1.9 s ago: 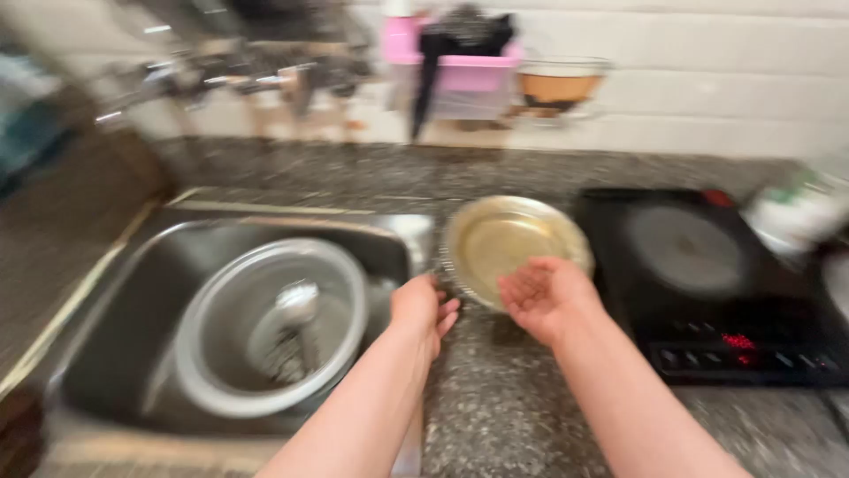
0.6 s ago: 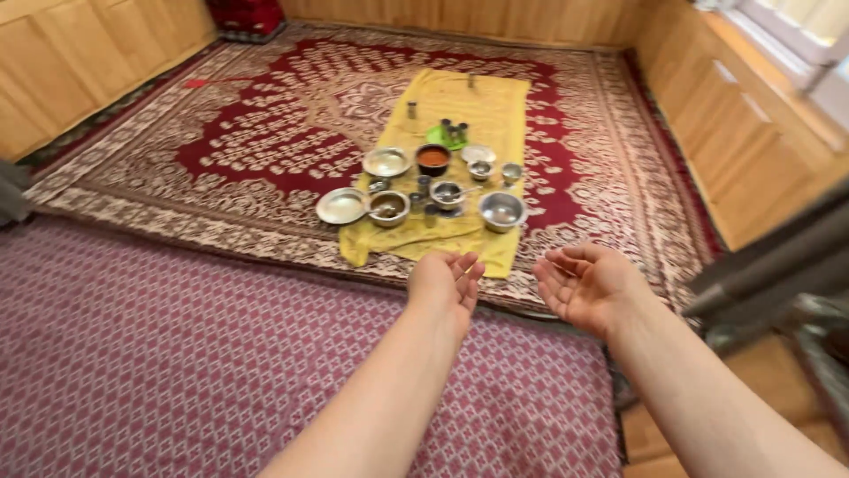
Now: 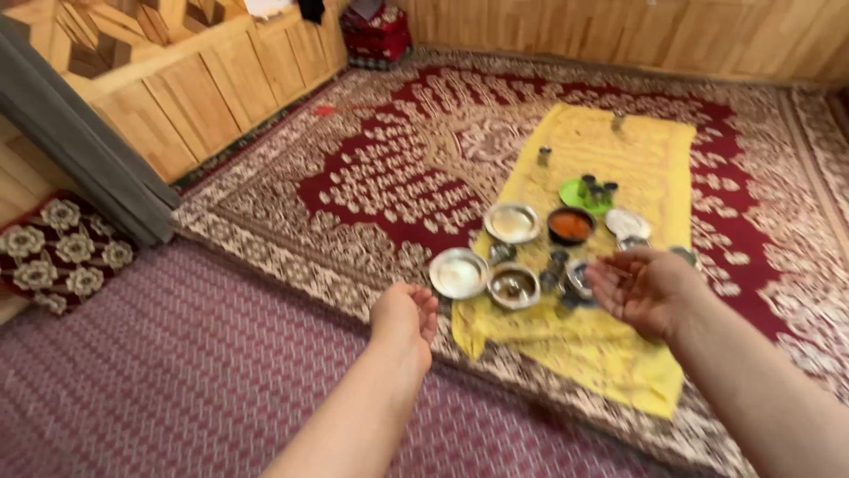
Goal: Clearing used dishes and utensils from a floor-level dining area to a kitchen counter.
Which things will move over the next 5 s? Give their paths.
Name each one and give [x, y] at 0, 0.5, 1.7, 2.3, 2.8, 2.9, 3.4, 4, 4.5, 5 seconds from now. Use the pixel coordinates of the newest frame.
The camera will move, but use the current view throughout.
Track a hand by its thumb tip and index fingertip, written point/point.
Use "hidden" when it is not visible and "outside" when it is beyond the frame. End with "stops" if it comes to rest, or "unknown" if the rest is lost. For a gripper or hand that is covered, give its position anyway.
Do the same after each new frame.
silver plate with beaded rim: [458, 274] [458, 274] [458, 274] [455, 265] [434, 213] [433, 209] [452, 205] [538, 276] outside hidden
left hand: [412, 293]/[418, 292] [369, 179]/[373, 179] [412, 271]/[415, 272] [410, 268]/[413, 269] [408, 211]/[400, 219] [404, 204]/[405, 212] [418, 198]/[426, 203] [497, 250]/[508, 256] outside unknown
right hand: [621, 253]/[605, 259] [493, 143]/[480, 149] [473, 292]/[477, 304] [469, 287]/[470, 286] [461, 237]/[460, 236] [460, 233]/[460, 231] [480, 240]/[482, 240] [609, 360]/[622, 355] unknown

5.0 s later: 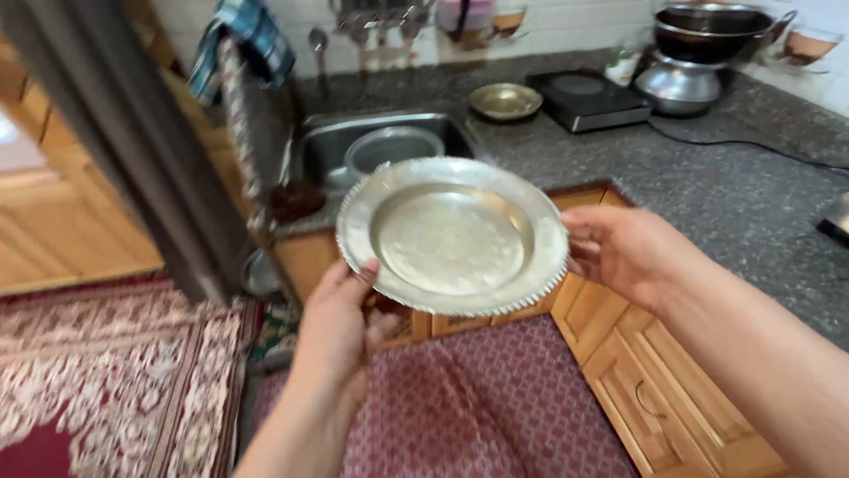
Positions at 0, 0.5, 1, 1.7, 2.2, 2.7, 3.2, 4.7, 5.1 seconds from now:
silver plate with beaded rim: [452, 236] [564, 113] [495, 78] [487, 88] [505, 99] [499, 102] [501, 105] hidden hidden
left hand: [369, 262]/[380, 249] [513, 126]/[514, 125] [453, 89]/[455, 88] [457, 95]/[458, 100] [450, 96]/[453, 97] [450, 87]/[452, 88] [458, 94]/[458, 94] [268, 351]/[264, 344] outside
right hand: [573, 213]/[560, 220] [651, 102]/[634, 112] [561, 71]/[554, 78] [525, 90]/[521, 93] [540, 97]/[537, 98] [530, 103]/[527, 103] [528, 97]/[527, 105] [303, 180]/[300, 192] [144, 467]/outside

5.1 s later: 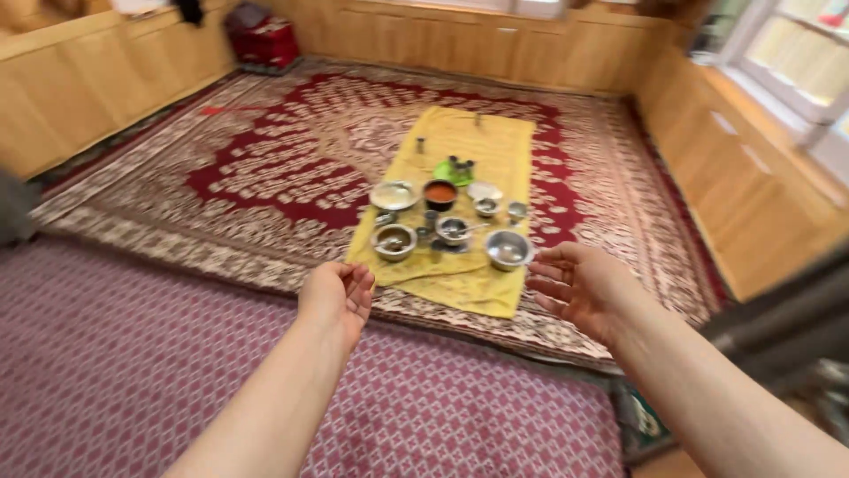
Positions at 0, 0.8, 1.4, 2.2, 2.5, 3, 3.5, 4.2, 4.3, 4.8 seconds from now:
left hand: [347, 266]/[354, 266] [179, 165]/[185, 163] [171, 96]/[174, 95] [324, 69]/[326, 69] [354, 91]/[357, 91] [371, 163]/[371, 165] [378, 197]/[369, 200] [378, 207]/[380, 207] [379, 205]/[381, 206] [382, 183]/[381, 184]
right hand: [555, 249]/[545, 256] [341, 121]/[335, 130] [321, 68]/[315, 76] [425, 69]/[422, 81] [438, 89]/[431, 94] [420, 183]/[417, 188] [410, 220]/[410, 224] [409, 201]/[416, 205] [409, 199]/[415, 204] [409, 193]/[415, 195]

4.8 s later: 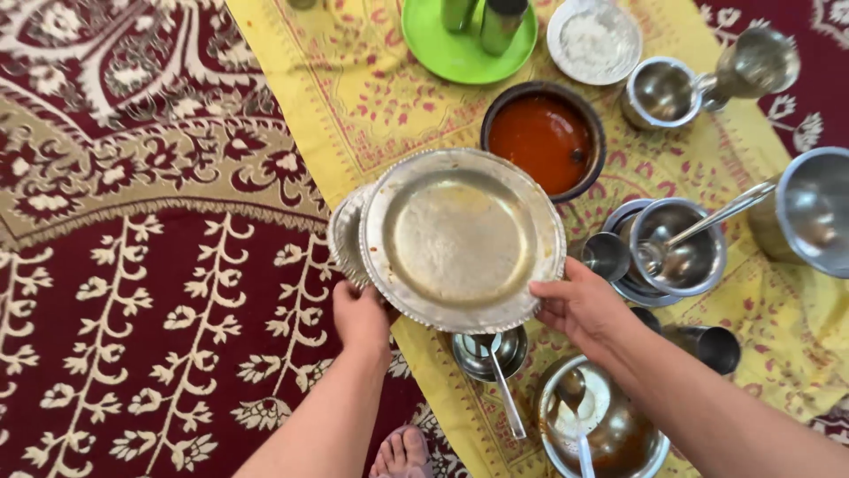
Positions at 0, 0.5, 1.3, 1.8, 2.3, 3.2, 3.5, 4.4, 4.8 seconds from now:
silver plate with yellow food stains: [462, 239] [550, 271] hidden hidden hidden hidden hidden hidden hidden
silver plate with embossed rim: [378, 243] [352, 331] hidden hidden hidden hidden hidden hidden hidden
left hand: [378, 277]/[372, 277] [318, 401]/[306, 411] unknown
right hand: [534, 282]/[533, 260] [643, 345]/[644, 318] unknown

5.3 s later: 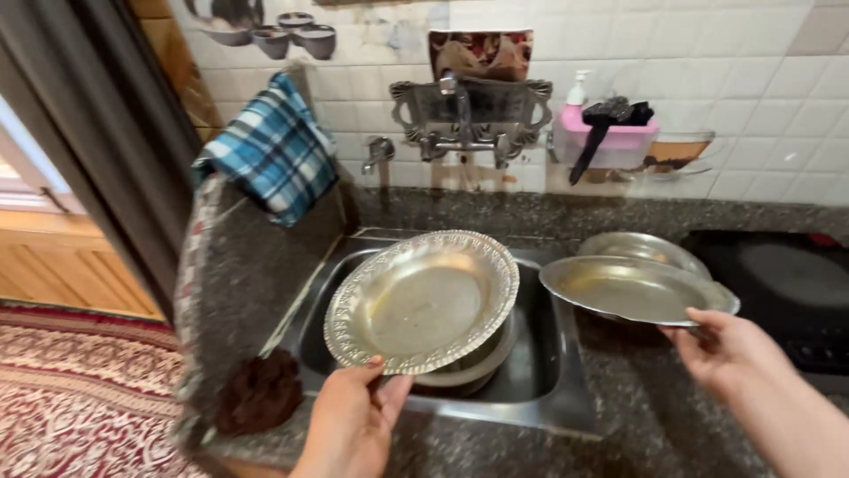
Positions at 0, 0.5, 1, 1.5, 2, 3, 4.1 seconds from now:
silver plate with yellow food stains: [638, 289] [633, 266] [646, 271] [674, 252] hidden hidden hidden
silver plate with embossed rim: [422, 303] [500, 269] [549, 259] [628, 264] [652, 267] [640, 275] hidden
left hand: [378, 356]/[385, 351] [461, 303]/[459, 309] [511, 287]/[512, 295] [578, 282]/[576, 289] [607, 279]/[589, 277] [600, 291]/[596, 303] [189, 449]/[198, 444]
right hand: [695, 313]/[688, 317] [666, 285]/[663, 287] [683, 296]/[685, 296] [713, 272]/[693, 281] [706, 253]/[696, 260] [678, 260]/[687, 265] [316, 344]/[314, 341]

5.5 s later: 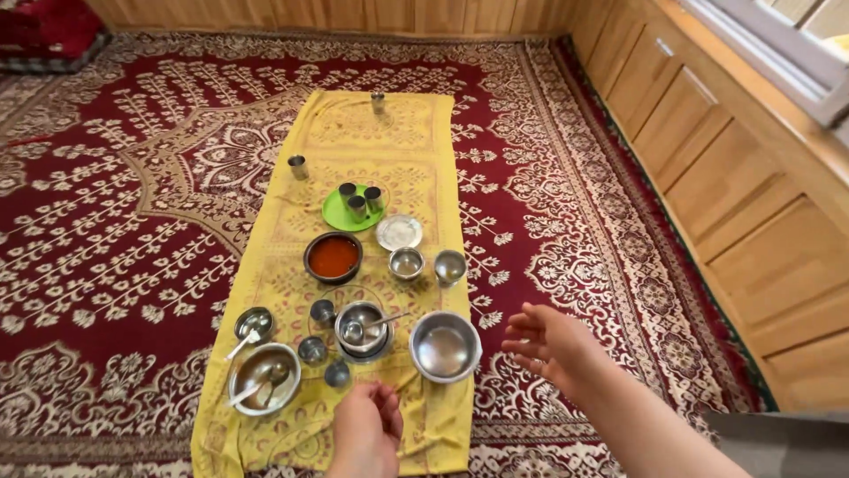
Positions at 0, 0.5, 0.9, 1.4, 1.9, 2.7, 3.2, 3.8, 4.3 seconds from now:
large empty steel bowl: [444, 347] [444, 347] [444, 347] [447, 337] [449, 335] outside hidden hidden hidden
left hand: [371, 385]/[378, 387] [361, 352]/[365, 353] [370, 381]/[373, 381] [380, 375]/[384, 375] [394, 351]/[397, 356] outside unknown
right hand: [529, 308]/[512, 326] [464, 349]/[456, 364] [471, 377]/[472, 388] [466, 360]/[468, 362] [493, 354]/[492, 357] outside unknown

